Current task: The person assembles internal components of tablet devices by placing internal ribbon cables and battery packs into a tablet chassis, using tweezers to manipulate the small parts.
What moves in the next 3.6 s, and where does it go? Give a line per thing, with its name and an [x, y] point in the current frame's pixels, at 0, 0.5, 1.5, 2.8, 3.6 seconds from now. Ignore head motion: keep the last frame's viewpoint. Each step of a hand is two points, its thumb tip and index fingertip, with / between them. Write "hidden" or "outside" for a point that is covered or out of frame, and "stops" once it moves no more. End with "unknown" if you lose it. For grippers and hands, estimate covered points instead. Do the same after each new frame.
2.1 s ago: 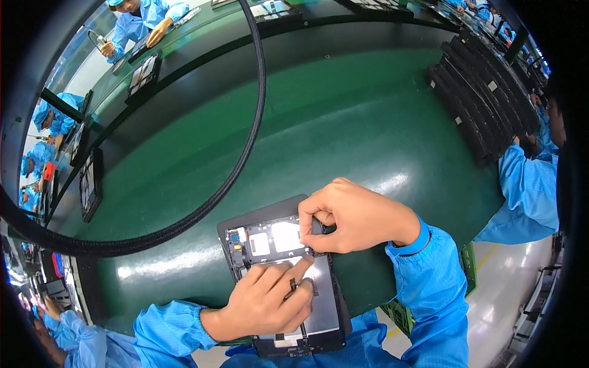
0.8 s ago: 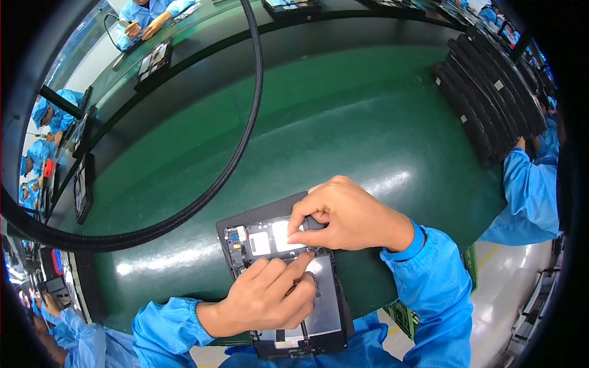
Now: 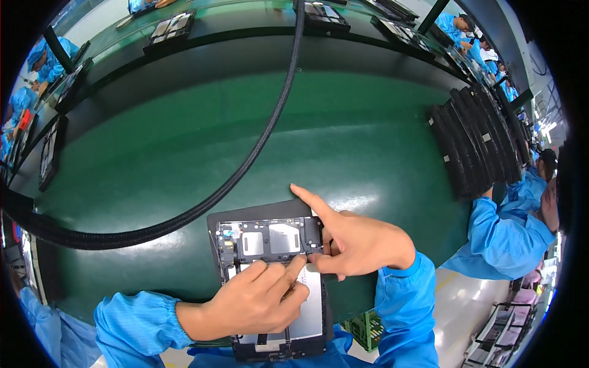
left hand: [291, 297]/[282, 290] [233, 254]/[241, 245] [230, 241]/[222, 233] [222, 344]/[222, 337] [217, 344]/[219, 334]
right hand: [317, 263]/[299, 188] [324, 245]/[308, 179] [316, 233]/[310, 171] [251, 296]/[241, 297] [230, 302]/[230, 299]

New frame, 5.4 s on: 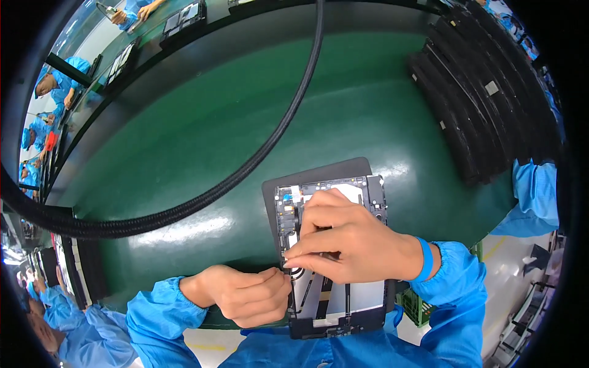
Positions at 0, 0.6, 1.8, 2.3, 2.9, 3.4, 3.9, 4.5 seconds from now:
open tablet chassis on black foam pad: [334, 256] [334, 256] [333, 257] [311, 205] [185, 86] [172, 93] [161, 102] [161, 102]
open tablet chassis with ribbon cables: hidden hidden hidden hidden [524, 74] hidden [321, 217] [297, 274]
left hand: [277, 300]/[276, 287] [281, 280]/[274, 269] [281, 262]/[276, 248] [316, 295]/[343, 284] [203, 131]/[206, 109] [215, 145]/[216, 114] [235, 189]/[229, 148] [223, 226]/[231, 216]
right hand: [295, 265]/[298, 257] [290, 246]/[288, 237] [304, 213]/[292, 181] [375, 129]/[368, 105] unknown

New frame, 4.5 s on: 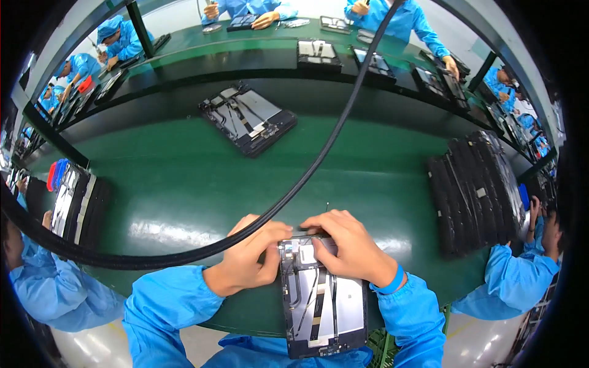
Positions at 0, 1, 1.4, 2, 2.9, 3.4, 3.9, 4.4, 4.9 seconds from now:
open tablet chassis with ribbon cables: [323, 294] [326, 289] [334, 288] [349, 284] [365, 275] [375, 272] [379, 268] [381, 266] [392, 266]
left hand: [270, 243]/[286, 236] [280, 291]/[286, 281] [289, 289]/[297, 280] [302, 286]/[311, 277] [323, 277]/[331, 270] [335, 277]/[342, 269] [342, 281]/[348, 272] [344, 278]/[353, 273] [355, 280]/[358, 277]
right hand: [318, 243]/[307, 228] [319, 260]/[325, 249] [328, 263]/[334, 253] [340, 263]/[345, 254] [364, 257]/[365, 252] [378, 267]/[377, 261] [384, 265]/[383, 264] [388, 264]/[387, 265] [408, 256]/[406, 256]

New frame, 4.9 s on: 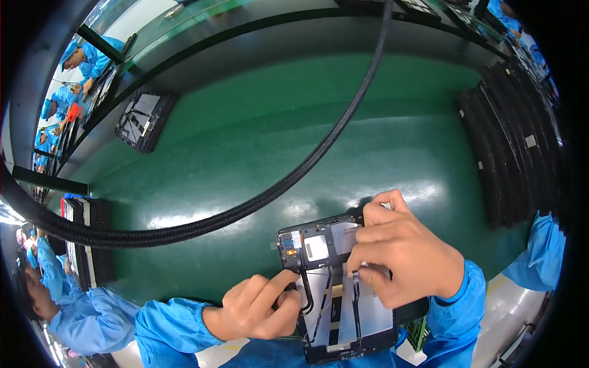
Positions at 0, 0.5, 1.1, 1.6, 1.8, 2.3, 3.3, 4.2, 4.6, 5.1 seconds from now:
open tablet chassis with ribbon cables: [341, 287] [372, 293] [387, 287] [391, 279] [393, 277] [399, 273] [407, 265] [413, 252] [416, 249] [420, 247]
left hand: [283, 298]/[285, 296] [340, 302]/[332, 305] [398, 302]/[406, 295] [404, 288]/[402, 280] [404, 287]/[409, 276] [403, 288]/[414, 270] [416, 271]/[418, 259] [420, 257]/[417, 255] [425, 254]/[424, 248] [436, 241]/[444, 228]
right hand: [371, 273]/[364, 274] [404, 256]/[406, 252] [434, 251]/[434, 248] [441, 244]/[440, 242] [441, 242]/[441, 240] [446, 240]/[445, 238] [414, 218]/[415, 207] [438, 223]/[412, 189] [441, 221]/[414, 188] [442, 201]/[426, 171]

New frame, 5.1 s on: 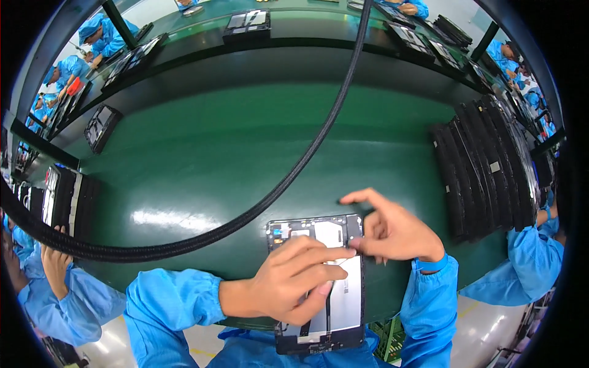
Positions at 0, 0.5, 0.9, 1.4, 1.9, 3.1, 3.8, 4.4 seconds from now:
open tablet chassis with ribbon cables: [318, 283] [324, 281] [332, 277] [332, 271] [323, 267] [333, 261] stops
left hand: [327, 284]/[337, 273] [271, 333]/[273, 324] [280, 331]/[280, 321] [285, 311]/[283, 303] [269, 305]/[276, 305] [279, 292]/[286, 286] [290, 287]/[287, 268] [289, 292]/[286, 268]
right hand: [355, 241]/[347, 204] [312, 302]/[307, 289] [316, 299]/[318, 291] [310, 285]/[312, 278] [299, 267]/[293, 262] [308, 237]/[314, 233] [308, 241]/[316, 235] [310, 242]/[318, 236]

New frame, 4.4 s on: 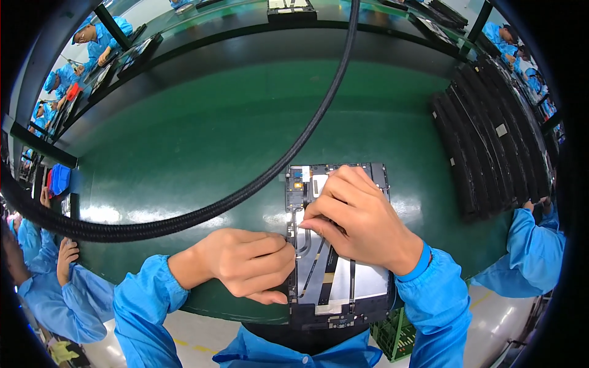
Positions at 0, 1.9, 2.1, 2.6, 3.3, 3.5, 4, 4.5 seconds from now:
open tablet chassis with ribbon cables: [340, 246] [313, 266] [318, 269] [337, 263] [222, 73] [208, 63] [157, 85] [157, 85]
open tablet chassis with ribbon cables: hidden hidden hidden [527, 119] [527, 119] [529, 123] [514, 88] [302, 260]
left hand: [290, 286]/[284, 258] [284, 219]/[290, 203] [286, 221]/[293, 208] [313, 322]/[339, 315] [263, 131]/[269, 101] [263, 135]/[262, 88] [265, 145]/[253, 94] [268, 187]/[277, 149]
right hand: [309, 226]/[318, 218] [317, 203]/[309, 197] [322, 199]/[308, 188] [375, 162]/[362, 142] [520, 157]/[533, 112] [516, 153]/[536, 110] [496, 183]/[544, 100] [314, 317]/[345, 252]

